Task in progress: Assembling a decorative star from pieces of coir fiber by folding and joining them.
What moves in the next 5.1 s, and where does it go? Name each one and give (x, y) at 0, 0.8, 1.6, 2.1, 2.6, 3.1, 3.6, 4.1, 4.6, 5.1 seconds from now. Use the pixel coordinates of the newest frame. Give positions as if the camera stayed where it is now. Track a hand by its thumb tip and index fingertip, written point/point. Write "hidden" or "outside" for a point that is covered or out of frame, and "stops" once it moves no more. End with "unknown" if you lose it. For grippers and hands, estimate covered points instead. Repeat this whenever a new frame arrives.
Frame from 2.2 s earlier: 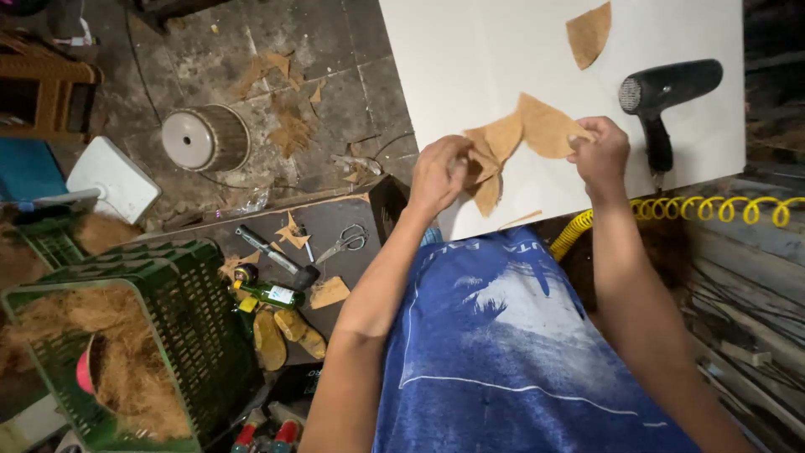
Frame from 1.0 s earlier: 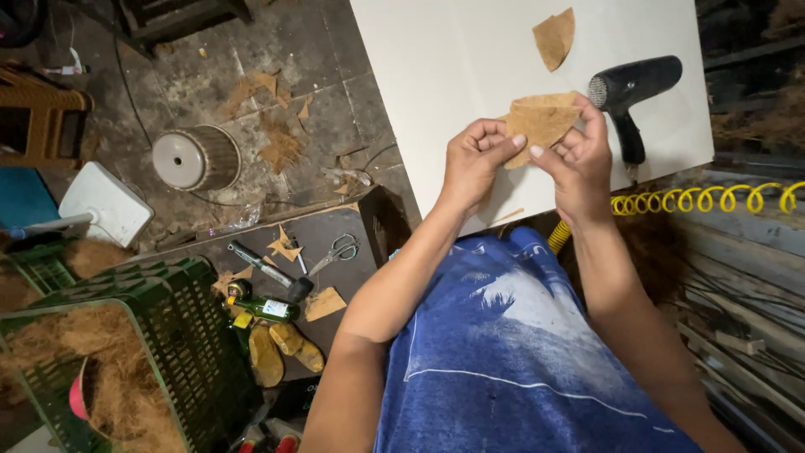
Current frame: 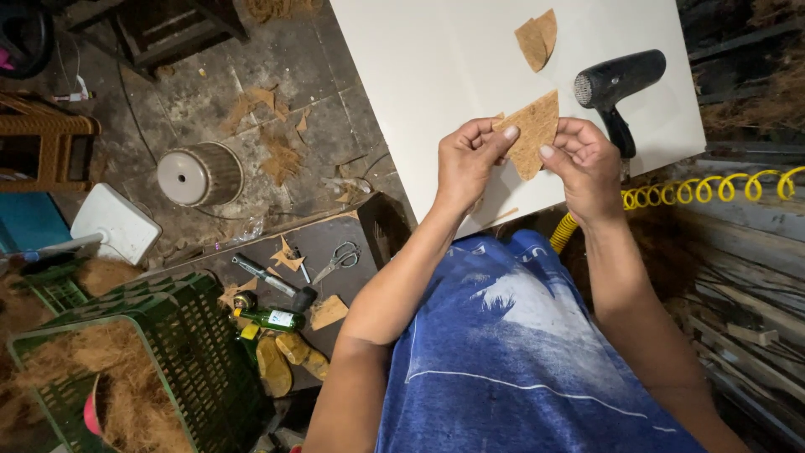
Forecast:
folded coir fiber piece: (531, 131) (517, 119) (523, 118) (534, 126) (557, 123) (553, 130) (580, 130) (562, 135) (549, 117) (544, 115)
partly assembled coir fiber star: (478, 197) (478, 197) (478, 197) (478, 197) (478, 197) (478, 197) (494, 137) (494, 152) (496, 151) (499, 140)
left hand: (515, 132)/(506, 124) (496, 125)/(490, 124) (507, 135)/(494, 121) (523, 138)/(516, 111) (531, 159)/(526, 130) (525, 157)/(512, 137) (491, 162)/(508, 149) (479, 157)/(489, 143) (476, 162)/(489, 147) (484, 159)/(491, 147)
right hand: (539, 147)/(550, 124) (528, 159)/(533, 175) (543, 169)/(552, 156) (543, 151)/(544, 135) (560, 147)/(568, 141) (545, 160)/(550, 149) (566, 156)/(580, 153) (555, 159)/(561, 157) (543, 149)/(552, 139) (548, 144)/(555, 139)

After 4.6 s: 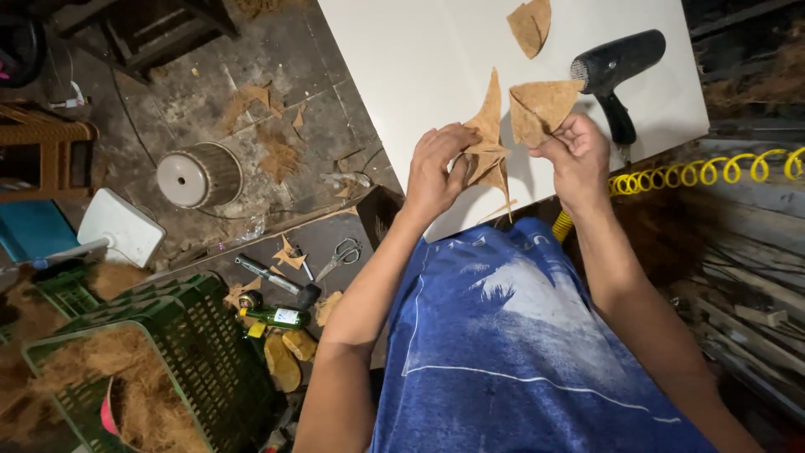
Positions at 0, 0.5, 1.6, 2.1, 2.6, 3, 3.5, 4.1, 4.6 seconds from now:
folded coir fiber piece: (541, 108) (536, 106) (518, 122) (508, 130) (543, 93) (508, 113) (501, 118) (515, 113) (515, 111)
partly assembled coir fiber star: (488, 145) (491, 133) (497, 176) (479, 180) (482, 154) (492, 167) (498, 169) stops
left hand: (468, 157)/(481, 142) (476, 154)/(482, 141) (478, 164)/(488, 157) (464, 155)/(470, 155) (470, 149)/(476, 145) (483, 149)/(488, 146) stops
right hand: (536, 141)/(545, 131) (541, 135)/(548, 130) (516, 156)/(519, 132) (507, 153)/(518, 130) (536, 124)/(551, 123) (508, 148)/(519, 143) (506, 153)/(523, 119) (520, 141)/(534, 130) (517, 143)/(528, 130)

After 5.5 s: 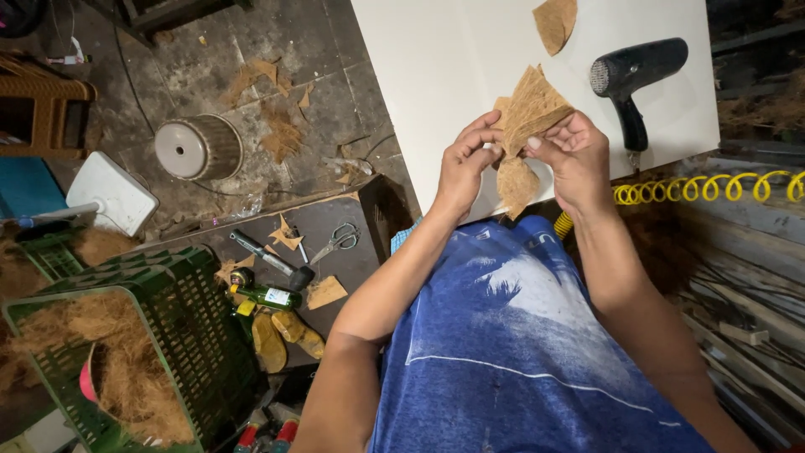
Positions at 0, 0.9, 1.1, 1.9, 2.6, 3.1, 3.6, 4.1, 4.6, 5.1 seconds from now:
folded coir fiber piece: (535, 107) (532, 108) (529, 109) (540, 102) (542, 97) (537, 100) (553, 99) stops
partly assembled coir fiber star: (517, 156) (517, 155) (516, 155) (525, 139) (524, 131) (524, 133) (529, 136) stops
left hand: (501, 149)/(506, 138) (508, 146)/(507, 143) (503, 148)/(506, 143) (516, 139)/(513, 136) (515, 139)/(515, 132) (517, 141)/(516, 133) (511, 162)/(528, 133) (517, 159)/(528, 148) (522, 155)/(531, 148) (522, 154)/(533, 147)
right hand: (526, 139)/(541, 121) (534, 142)/(527, 136) (527, 149)/(523, 139) (546, 145)/(544, 149) (545, 139)/(542, 142) (544, 141)/(541, 145) (553, 141)/(556, 141) stops

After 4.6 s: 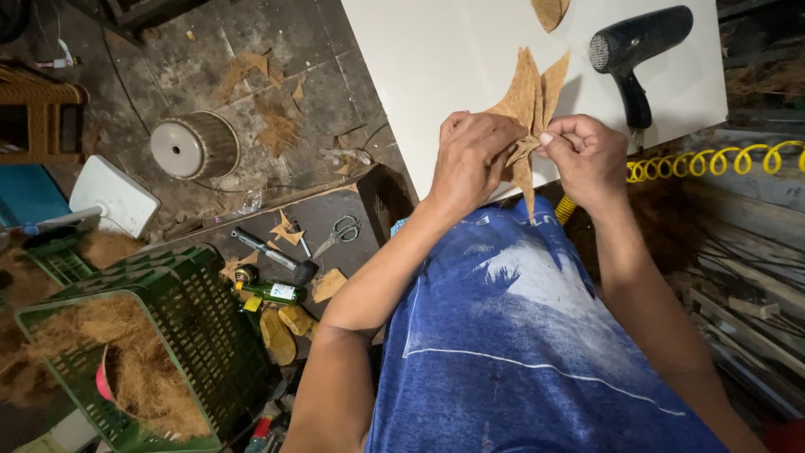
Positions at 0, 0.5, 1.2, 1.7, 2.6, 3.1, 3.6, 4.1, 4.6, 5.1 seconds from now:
folded coir fiber piece: (548, 91) (553, 88) (557, 83) (549, 86) (540, 90) (544, 93) (540, 89) (540, 87) (531, 85) (525, 86)
right hand: (544, 134)/(546, 131) (547, 132)/(549, 131) (559, 127)/(559, 126) (551, 129)/(552, 129) (535, 149)/(539, 134) (548, 150)/(544, 134) (553, 143)/(542, 131) (556, 141)/(545, 128) (541, 144)/(538, 127) (539, 131)/(536, 129)

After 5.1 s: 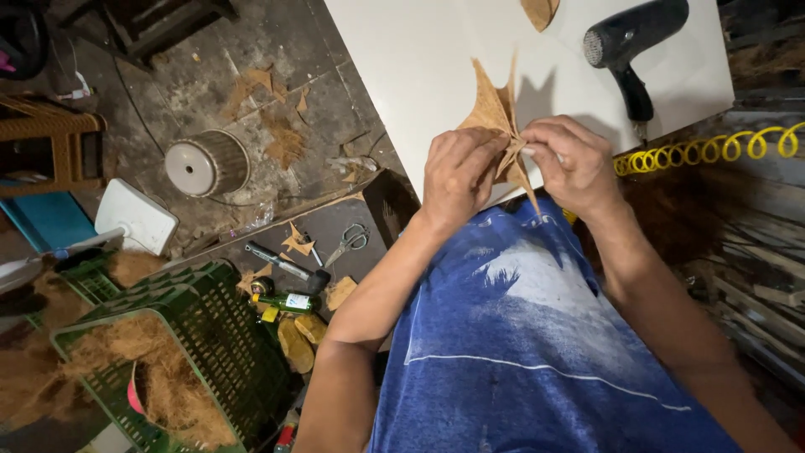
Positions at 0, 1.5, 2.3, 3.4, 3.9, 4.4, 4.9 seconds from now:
partly assembled coir fiber star: (507, 136) (493, 159) (470, 177) (473, 144) (494, 145) (499, 155) (506, 149)
left hand: (497, 150)/(506, 146) (484, 184)/(480, 152) (468, 191)/(461, 154) (436, 156)/(441, 148) (463, 222)/(470, 209) (467, 170)/(472, 152) (473, 177)/(478, 159)
right hand: (527, 139)/(523, 137) (504, 157)/(508, 144) (489, 211)/(482, 157) (497, 137)/(492, 99) (531, 151)/(540, 138) (554, 172)/(576, 134) (518, 164)/(515, 155)

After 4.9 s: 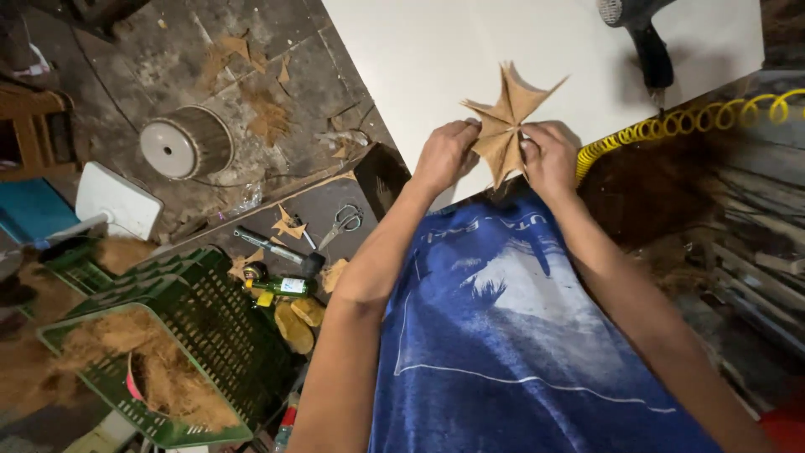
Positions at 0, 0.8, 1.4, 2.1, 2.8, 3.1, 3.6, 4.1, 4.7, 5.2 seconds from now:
partly assembled coir fiber star: (509, 123) (524, 127) (506, 130) (508, 131) (522, 122) (528, 127) (529, 113) (539, 106) (523, 92) (503, 108)
folded coir fiber piece: hidden hidden hidden hidden outside outside (572, 35) (568, 35) (564, 36) (554, 76)
left hand: (473, 155)/(479, 135) (522, 98)/(516, 99) (489, 111)/(504, 95) (501, 111)/(509, 97) (476, 99)/(471, 71) (503, 109)/(495, 98) (503, 101)/(505, 92) (513, 93)/(519, 83) (496, 80)/(491, 95) (495, 120)/(491, 125)
right hand: (524, 141)/(520, 129) (552, 144)/(562, 140) (538, 118)/(536, 94) (538, 125)/(543, 99) outside (550, 11)/outside (551, 83)/(547, 56) (552, 79)/(557, 58) (571, 59)/(574, 41) (570, 101)/(573, 88)

